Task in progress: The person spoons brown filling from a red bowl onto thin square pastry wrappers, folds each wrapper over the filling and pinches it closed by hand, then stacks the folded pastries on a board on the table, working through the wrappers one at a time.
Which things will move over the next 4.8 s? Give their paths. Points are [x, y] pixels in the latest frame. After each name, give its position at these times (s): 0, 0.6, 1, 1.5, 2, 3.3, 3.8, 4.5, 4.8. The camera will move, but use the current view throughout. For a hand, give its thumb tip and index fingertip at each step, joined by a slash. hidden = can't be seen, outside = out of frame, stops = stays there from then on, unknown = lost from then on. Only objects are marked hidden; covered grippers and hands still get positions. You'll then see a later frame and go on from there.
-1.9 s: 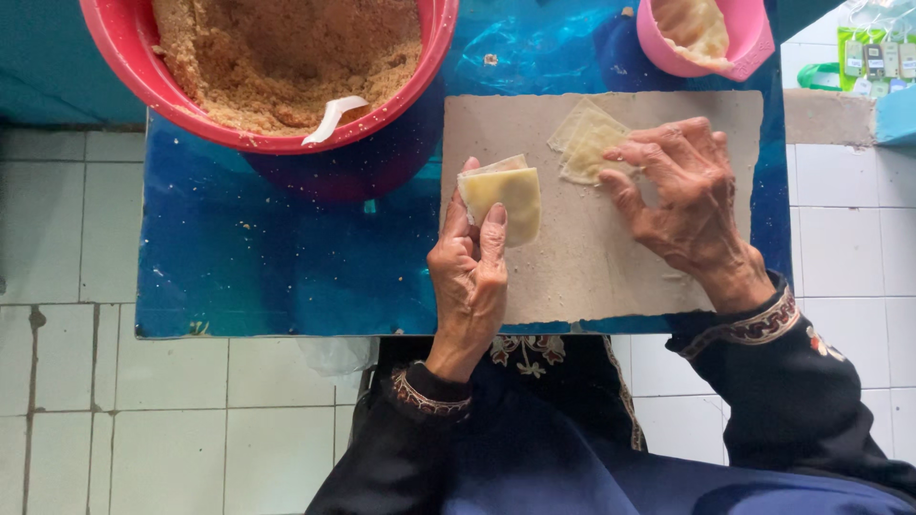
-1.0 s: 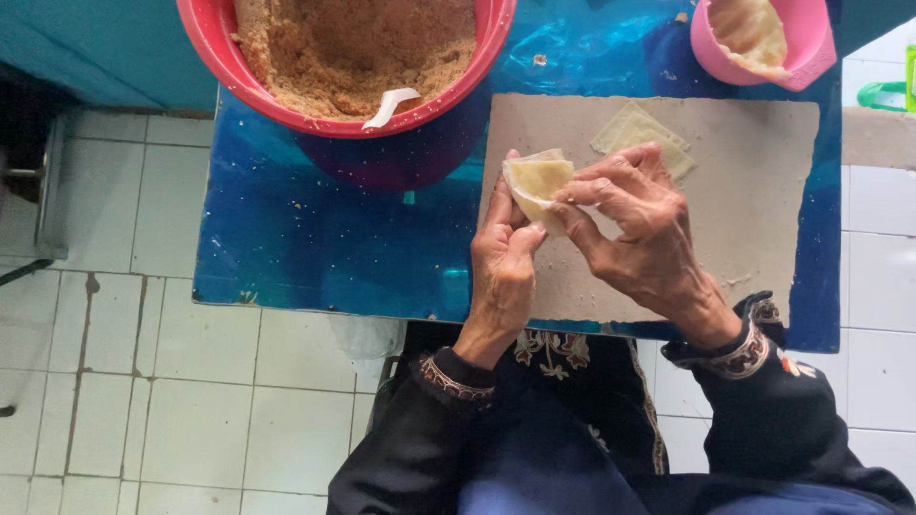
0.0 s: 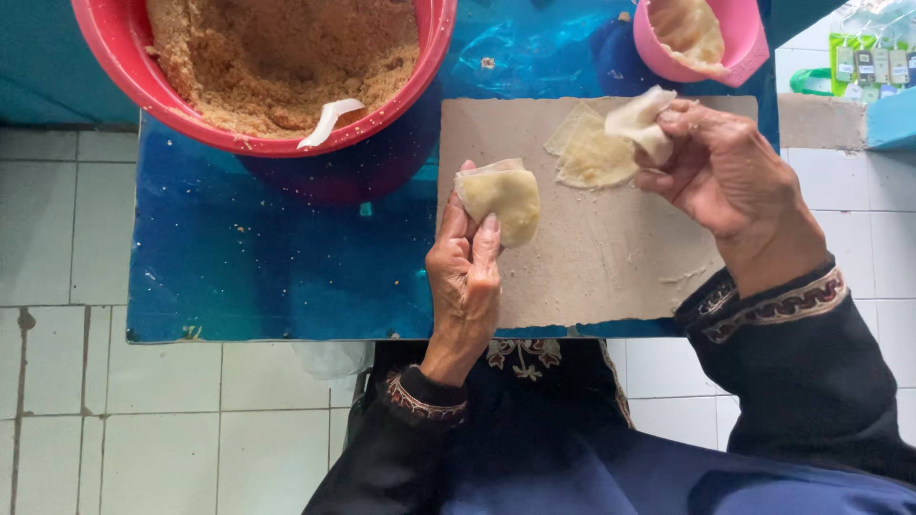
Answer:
stack of square pastry wrappers: [501, 200] [504, 202] [502, 203] [500, 204] [503, 205] [499, 183] [507, 181] [499, 199] [500, 202]
thin square pastry wrapper: [641, 123] [587, 155] [588, 174] [594, 173] [594, 173] [594, 173] [594, 173] [594, 173] hidden
thin square pastry wrapper: hidden hidden hidden hidden hidden [514, 200] [504, 199] [652, 121] [602, 175]
left hand: [495, 220]/[474, 165] [495, 222]/[475, 166] [495, 224]/[479, 168] [494, 225]/[468, 166] [496, 224]/[468, 167] [513, 211]/[483, 158] [522, 220]/[486, 159] [493, 224]/[479, 172] [495, 225]/[481, 173]
right hand: [677, 108]/[666, 107] [611, 167]/[611, 161] [611, 194]/[605, 189] [616, 149]/[617, 140] [608, 152]/[610, 148] [538, 208]/[529, 192] [519, 220]/[524, 194] [660, 127]/[672, 121] [601, 194]/[614, 189]

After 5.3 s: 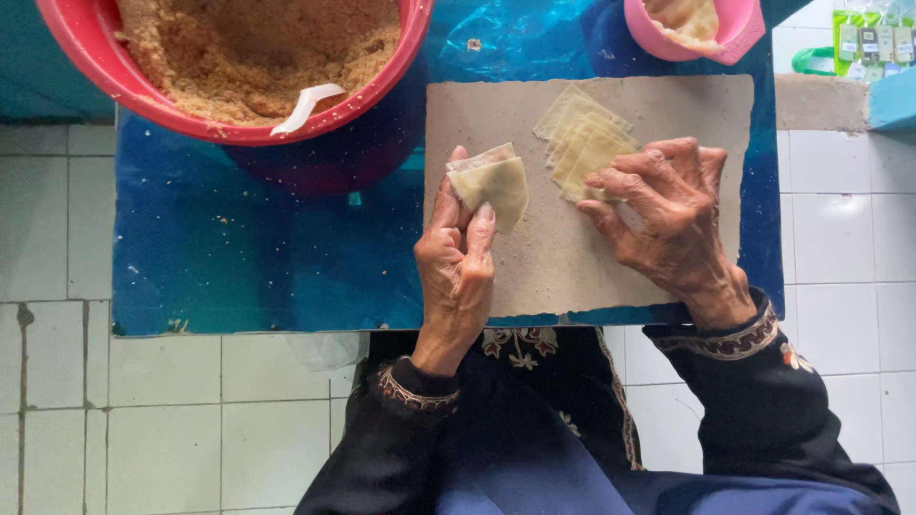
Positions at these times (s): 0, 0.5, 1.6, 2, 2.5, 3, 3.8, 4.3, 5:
stack of square pastry wrappers: [491, 185] [488, 164] hidden hidden hidden hidden hidden hidden hidden
thin square pastry wrapper: [593, 167] [613, 151] hidden hidden hidden hidden hidden hidden hidden
thin square pastry wrapper: hidden [491, 183] [596, 176] [600, 181] [624, 183] [624, 183] [624, 183] [624, 183] hidden
thin square pastry wrapper: hidden hidden [492, 184] [493, 184] [487, 176] [492, 170] [564, 169] [655, 187] [603, 194]
left hand: [490, 214]/[466, 153] [491, 202]/[462, 144] [479, 212]/[456, 154] [479, 212]/[457, 151] [436, 219]/[458, 147] [450, 246]/[471, 144] [463, 265]/[474, 134] [488, 244]/[479, 142] [519, 231]/[496, 152]
right hand: [584, 205]/[594, 180] [511, 207]/[511, 187] [624, 196]/[618, 184] [623, 214]/[623, 189] [489, 221]/[501, 190] [501, 202]/[502, 176] [587, 174]/[569, 155] [663, 191]/[656, 169] [610, 206]/[607, 197]

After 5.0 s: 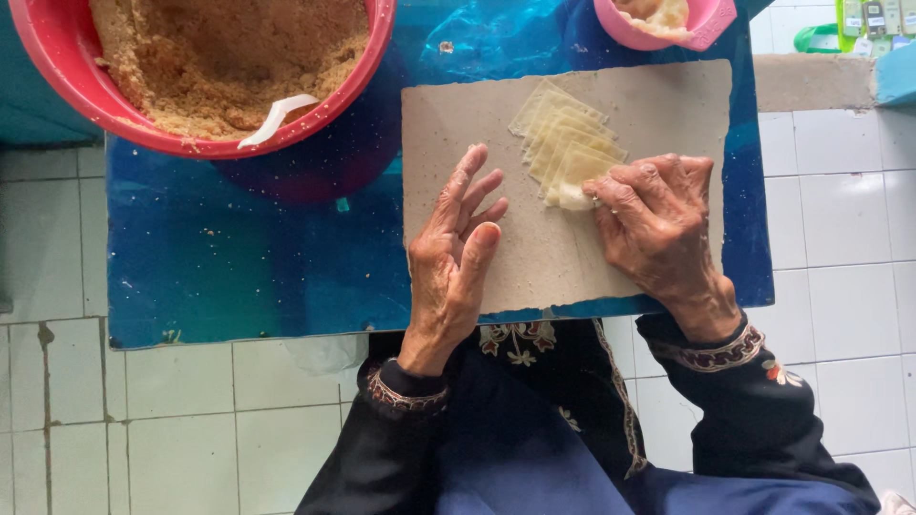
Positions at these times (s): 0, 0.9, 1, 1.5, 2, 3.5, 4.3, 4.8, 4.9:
left hand: [494, 227]/[474, 151] [512, 221]/[481, 153] [510, 213]/[488, 150] [539, 80]/[507, 7] [556, 93]/outside [570, 201]/[566, 51] [563, 216]/[556, 37] [566, 212]/[547, 87] [566, 215]/[547, 111]
right hand: [596, 198]/[591, 189] [580, 189]/[603, 165] [586, 183]/[607, 160] [605, 187]/[620, 165] outside [647, 90]/[672, 47] [569, 173]/[597, 129] [546, 109]/[580, 85] [550, 101]/[577, 86]

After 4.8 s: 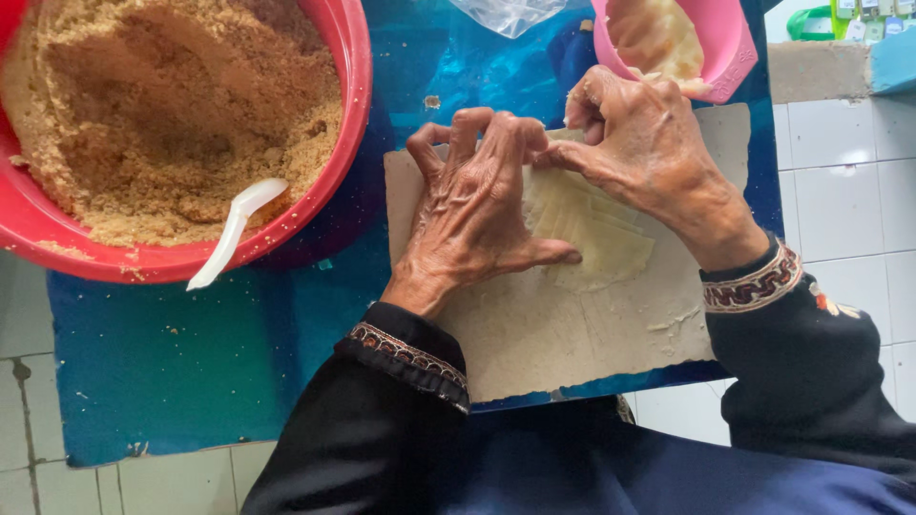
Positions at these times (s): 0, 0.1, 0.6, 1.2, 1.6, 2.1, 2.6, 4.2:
left hand: [569, 264]/[546, 136] [569, 268]/[546, 159] [577, 267]/[540, 168] [577, 266]/[537, 168] [575, 265]/[529, 179] [577, 264]/[528, 185] [582, 264]/[532, 181] [577, 273]/[537, 177]
right hand: [543, 150]/[580, 122] [547, 141]/[577, 122] [599, 189]/[550, 145] [597, 174]/[557, 131] [597, 173]/[553, 135] [683, 119]/[679, 88] [655, 99]/[671, 85] [577, 126]/[607, 59]

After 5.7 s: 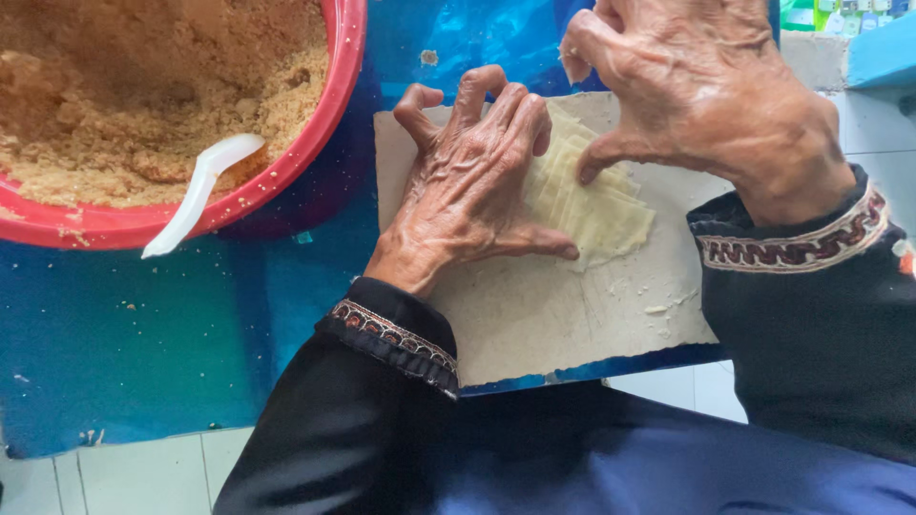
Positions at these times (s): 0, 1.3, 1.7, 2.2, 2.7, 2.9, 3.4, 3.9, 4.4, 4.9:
right hand: [587, 173]/[584, 68] [653, 185]/[612, 169] [624, 162]/[579, 144] [633, 137]/[587, 111] [657, 200]/[597, 172] [673, 186]/[606, 153] [671, 149]/[620, 115] [705, 203]/[646, 176] [668, 245]/[632, 224] [657, 238]/[651, 217]

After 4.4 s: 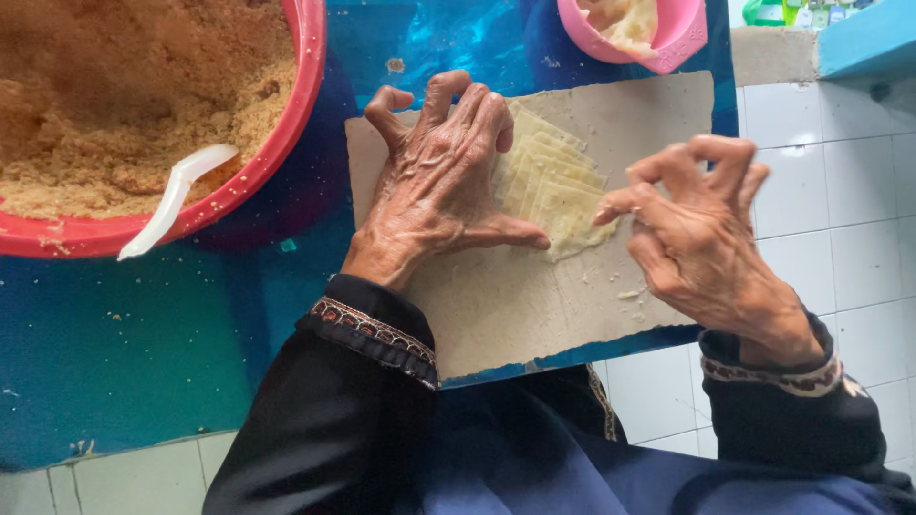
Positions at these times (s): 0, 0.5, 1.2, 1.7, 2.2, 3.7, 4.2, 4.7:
thin square pastry wrapper: [575, 219] [575, 219] [575, 219] [575, 219] [575, 219] [556, 209] [581, 164] hidden
left hand: [545, 257]/[501, 146] [544, 258]/[499, 147] [544, 255]/[501, 145] [532, 248]/[495, 141] [473, 201]/[448, 134] [525, 326]/[510, 229] [537, 312]/[517, 209] [537, 305]/[517, 207]
right hand: [641, 232]/[605, 214] [628, 225]/[622, 205] [701, 195]/[683, 203] [679, 218]/[739, 168] [664, 208]/[714, 164] [567, 218]/[576, 205] [611, 142]/[611, 140] unknown

